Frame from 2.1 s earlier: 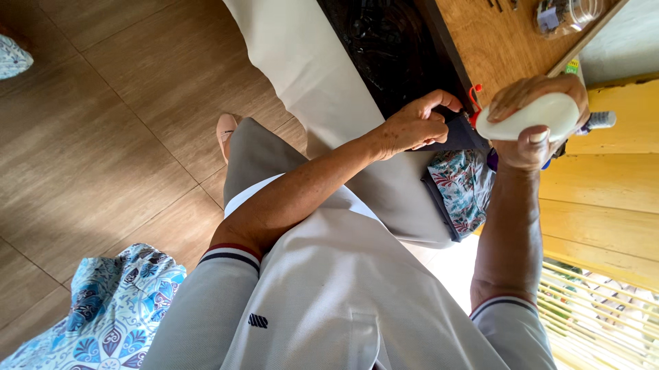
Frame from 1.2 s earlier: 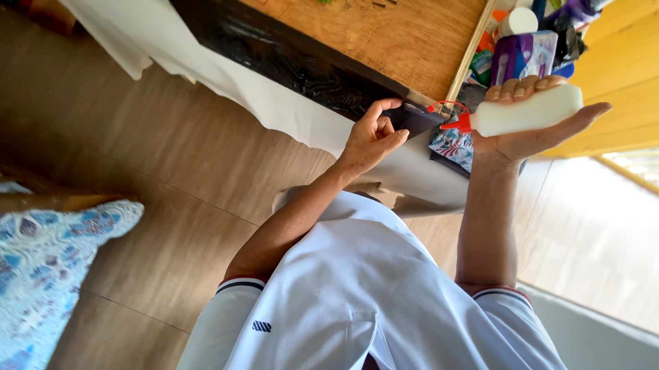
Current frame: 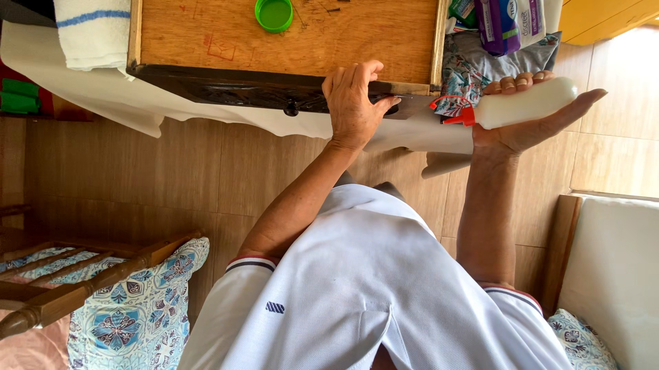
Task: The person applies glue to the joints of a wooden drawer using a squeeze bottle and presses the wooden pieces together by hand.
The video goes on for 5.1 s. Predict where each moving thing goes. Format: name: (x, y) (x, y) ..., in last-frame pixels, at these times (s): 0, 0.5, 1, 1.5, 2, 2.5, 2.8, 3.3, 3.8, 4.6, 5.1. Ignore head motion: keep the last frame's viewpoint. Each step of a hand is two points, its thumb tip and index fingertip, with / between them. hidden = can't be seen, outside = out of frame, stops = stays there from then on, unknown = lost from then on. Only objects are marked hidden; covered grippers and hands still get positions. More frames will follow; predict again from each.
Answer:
white glue bottle with red nozzle: (521, 105) (512, 101) (523, 108) (527, 112) (521, 108) (531, 110) (534, 108) (532, 118) (525, 117) (534, 118) (532, 110)
left hand: (397, 101)/(381, 68) (393, 109)/(379, 72) (417, 104)/(391, 61) (387, 101)/(379, 58) (373, 115)/(348, 127) (410, 111)/(404, 54) (411, 109)/(407, 59) (374, 65)/(365, 68) (420, 112)/(404, 46) (394, 106)/(398, 68) (394, 82)/(394, 69)
right hand: (608, 99)/(542, 82) (595, 92)/(532, 80) (609, 102)/(542, 88) (612, 107)/(547, 92) (606, 101)/(541, 85) (616, 104)/(549, 90) (618, 103)/(551, 88) (616, 112)/(552, 98) (608, 111)/(544, 99) (617, 113)/(554, 97) (615, 101)/(550, 90)

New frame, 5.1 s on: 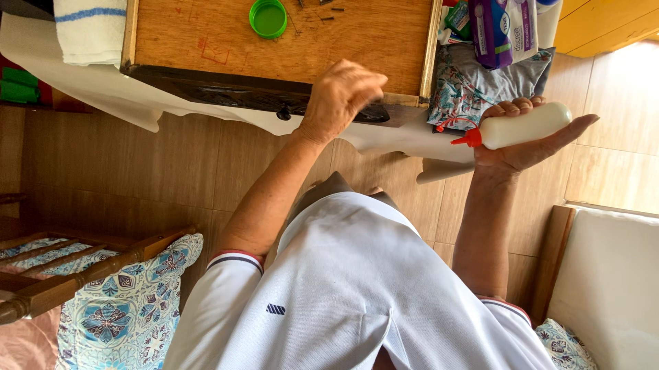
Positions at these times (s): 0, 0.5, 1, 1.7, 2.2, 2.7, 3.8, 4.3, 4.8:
white glue bottle with red nozzle: (521, 126) (509, 118) (489, 107) (462, 112) (451, 105) (450, 110) (449, 109) (449, 112) (453, 107)
left hand: (384, 93)/(386, 80) (413, 122)/(403, 49) (391, 116)/(389, 49) (386, 111)/(384, 53) (393, 106)/(383, 51) (400, 116)/(404, 59) (404, 117)/(404, 57) (382, 115)/(379, 58) (381, 114)/(370, 55)
right hand: (601, 122)/(539, 107) (584, 112)/(527, 99) (562, 96)/(504, 90) (517, 100)/(475, 91) (503, 87)/(458, 82) (500, 87)/(464, 81) stops

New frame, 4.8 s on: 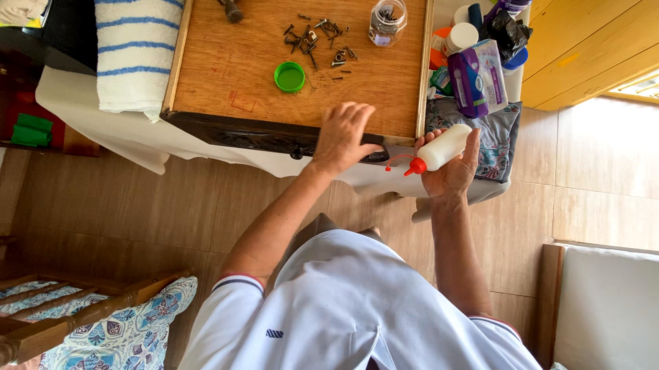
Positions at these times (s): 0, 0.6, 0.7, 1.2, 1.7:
left hand: (381, 155)/(372, 107) (373, 149)/(365, 103) (356, 148)/(356, 119) (400, 159)/(417, 119) (382, 146)/(369, 146)

